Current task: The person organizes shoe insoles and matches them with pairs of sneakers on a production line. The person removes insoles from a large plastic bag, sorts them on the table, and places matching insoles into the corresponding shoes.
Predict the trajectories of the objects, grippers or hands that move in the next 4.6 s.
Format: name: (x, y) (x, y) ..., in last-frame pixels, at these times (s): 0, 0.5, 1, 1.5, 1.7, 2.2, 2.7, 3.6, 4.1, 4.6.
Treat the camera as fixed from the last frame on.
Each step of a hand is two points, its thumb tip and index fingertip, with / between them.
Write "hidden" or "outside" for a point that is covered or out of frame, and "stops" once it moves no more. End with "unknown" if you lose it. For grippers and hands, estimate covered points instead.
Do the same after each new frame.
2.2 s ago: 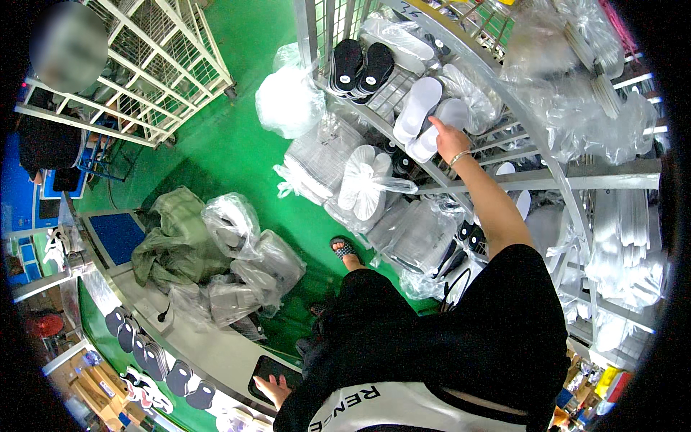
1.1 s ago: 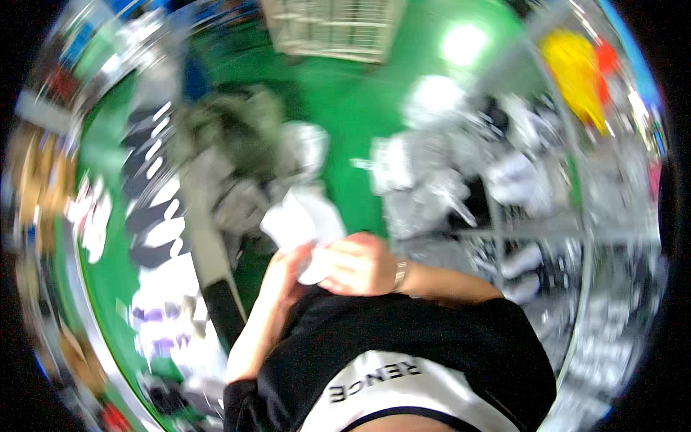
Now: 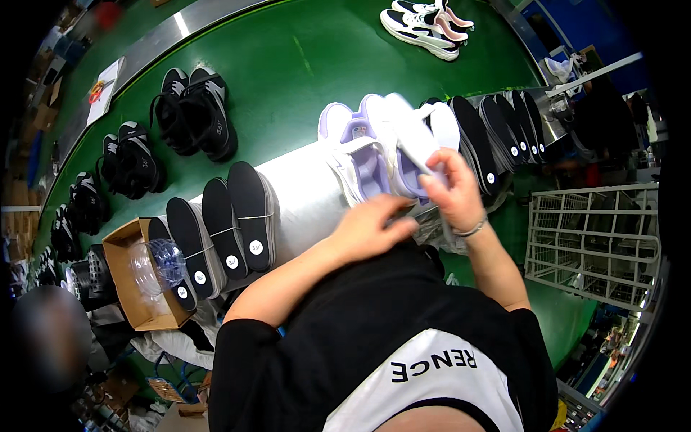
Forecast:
white insole: (412, 135) (392, 162) (375, 184) (370, 185) (368, 186) (364, 187) hidden hidden (370, 193) (340, 191)
white and lavender sneaker: (353, 154) (350, 158) (353, 165) (350, 163) (349, 159) (350, 166) (355, 166) (352, 162) (356, 169) (326, 170)
left hand: (385, 213)/(377, 193) (356, 148)/(349, 133) (356, 160)/(345, 139) (363, 164)/(338, 145) (359, 164)/(336, 145) (354, 169)/(340, 143) (353, 174)/(347, 144) (365, 169)/(349, 151) (367, 167)/(353, 151) (313, 172)/(312, 146)
right hand: (423, 187)/(431, 172) (377, 187)/(378, 183) (392, 207)/(395, 203) (367, 194)/(360, 184) (364, 195)/(355, 183) (383, 217)/(381, 211) (383, 221)/(381, 216) (361, 194)/(360, 189) (391, 223)/(384, 209) (407, 166)/(402, 152)

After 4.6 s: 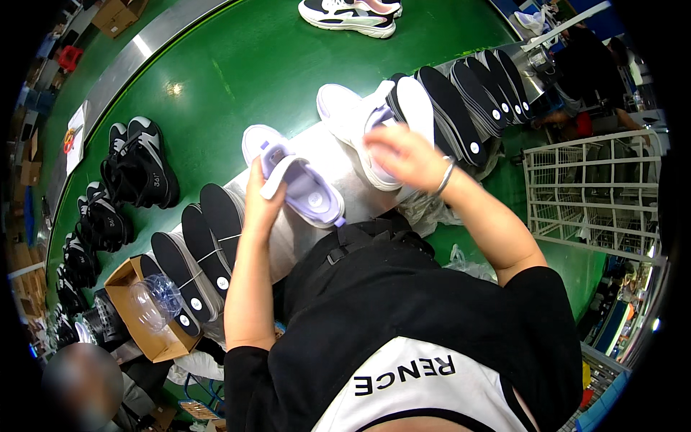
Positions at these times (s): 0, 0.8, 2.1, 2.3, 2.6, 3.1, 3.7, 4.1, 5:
white insole: (416, 108) (435, 151) hidden hidden hidden hidden hidden hidden hidden
white and lavender sneaker: (292, 176) (280, 171) (280, 171) (280, 171) (280, 171) (280, 171) (280, 171) (272, 169) (182, 115)
white and lavender sneaker: (358, 130) (366, 146) (354, 146) (355, 145) (355, 145) (360, 147) (357, 151) (318, 153) (225, 84)
pair of black, white and pink sneakers: (350, 15) (350, 15) (350, 15) (350, 15) (350, 15) (350, 15) (350, 15) (350, 15) (333, 6)
left hand: (280, 180)/(274, 153) (356, 115)/(343, 116) (351, 136)/(338, 135) (349, 136)/(336, 134) (349, 134)/(336, 131) (346, 136)/(334, 133) (352, 148)/(328, 132) (332, 185)/(290, 159) (295, 147)/(276, 140)
right hand: (375, 157)/(369, 143) (438, 144)/(436, 155) (387, 169)/(385, 164) (390, 171)/(385, 166) (394, 170)/(391, 167) (396, 185)/(394, 176) (404, 191)/(396, 184) (347, 212)/(348, 201) (360, 32)/(357, 23)

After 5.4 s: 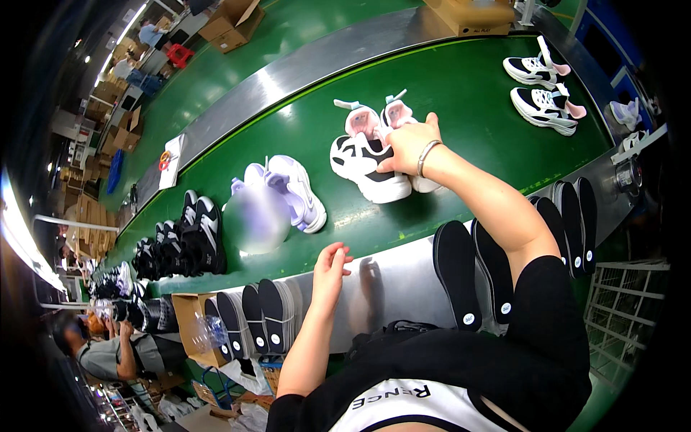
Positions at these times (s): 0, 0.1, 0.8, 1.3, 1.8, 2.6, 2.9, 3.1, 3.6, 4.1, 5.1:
pair of black, white and pink sneakers: (383, 153) (381, 165) (373, 284) stops
stack of black insoles: (457, 274) (457, 274) (457, 274) (455, 269) (467, 269) (330, 389) (306, 429) outside outside (318, 426) outside
stack of black insoles: (492, 272) (492, 272) (492, 272) (486, 249) (497, 263) (314, 330) (298, 408) (297, 428) (298, 430) (317, 406) outside
left hand: (341, 250)/(342, 244) (343, 248)/(344, 242) (347, 312)/(316, 292) (463, 284)/(442, 278) (467, 273)/(467, 263) (332, 411)/(316, 383) outside/(304, 426) outside outside outside/(314, 421) outside
right hand: (386, 172)/(397, 154) (383, 184)/(395, 164) (441, 303)/(445, 295) (483, 293)/(509, 265) (502, 285)/(512, 259) (379, 364)/(360, 336) (312, 420)/(304, 411) outside/(305, 430) outside (332, 421)/(331, 411) (304, 389)/(295, 383)

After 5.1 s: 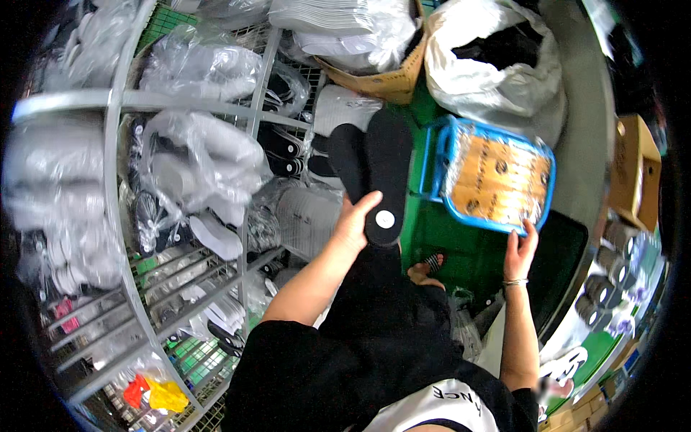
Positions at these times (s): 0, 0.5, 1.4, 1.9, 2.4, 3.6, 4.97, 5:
stack of black insoles: (387, 173) (300, 98) (511, 257) (507, 425) (512, 398) (508, 391) (512, 403) (512, 403)
stack of black insoles: (349, 160) (277, 92) (544, 281) outside (493, 419) stops
left hand: (379, 195)/(370, 179) (298, 106)/(292, 108) (456, 302)/(471, 257) (495, 414)/(502, 407) (509, 395)/(513, 390) (493, 391)/(505, 382) (469, 421)/(465, 414) (469, 420)/(465, 413)
right hand: (513, 231)/(524, 219) (503, 190)/(520, 179) (482, 307)/(495, 270) outside (483, 418)/(483, 415) (481, 402)/(479, 412) (461, 422)/(455, 425) (462, 422)/(455, 425)

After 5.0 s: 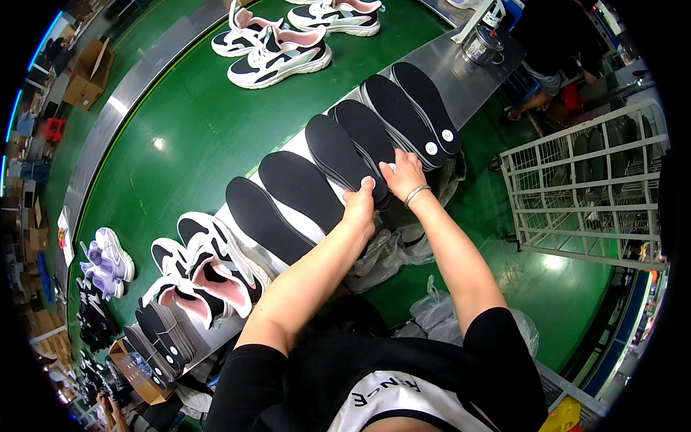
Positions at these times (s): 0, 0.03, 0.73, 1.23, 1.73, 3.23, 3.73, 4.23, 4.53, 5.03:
stack of black insoles: (268, 221) (268, 221) (268, 221) (268, 221) hidden (268, 218) (313, 171) stops
stack of black insoles: (302, 190) (302, 190) (302, 190) (302, 190) hidden (299, 187) (346, 144) stops
stack of black insoles: (341, 158) (341, 157) (371, 203) (451, 360) (515, 380) hidden hidden hidden hidden hidden
stack of black insoles: (367, 135) (367, 135) (403, 187) (455, 387) (493, 401) hidden hidden hidden hidden hidden
left hand: (363, 175)/(365, 186) (363, 176)/(365, 186) (363, 238)/(369, 225) (427, 362)/(433, 345) (502, 375)/(503, 370) (301, 244)/(282, 226) (352, 201)/(329, 179) (329, 258)/(311, 239) (367, 301)/(365, 285) (337, 274)/(327, 258)
right hand: (381, 166)/(397, 152) (379, 167)/(396, 151) (392, 248)/(398, 222) (440, 393)/(441, 387) (486, 401)/(485, 396) (326, 233)/(323, 208) (368, 185)/(364, 157) (424, 277)/(428, 270) (406, 335)/(406, 331) (439, 279)/(441, 274)

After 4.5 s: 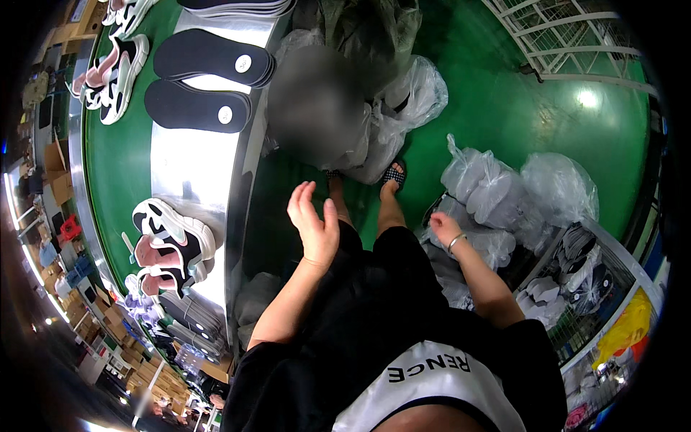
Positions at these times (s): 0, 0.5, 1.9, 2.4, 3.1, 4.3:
stack of black insoles: (238, 6) (238, 6) (238, 6) (238, 6) outside (182, 204)
stack of black insoles: outside outside outside outside outside (186, 173)
left hand: (327, 200)/(311, 182) (263, 185)/(242, 173) (163, 44)/(173, 30) (164, 51)/(180, 36) outside/(273, 4) (305, 242)/(278, 223)
right hand: (430, 219)/(431, 214) (436, 137)/(438, 129) (252, 43)/(250, 6) (252, 51)/(248, 15) outside (337, 212)/(334, 198)

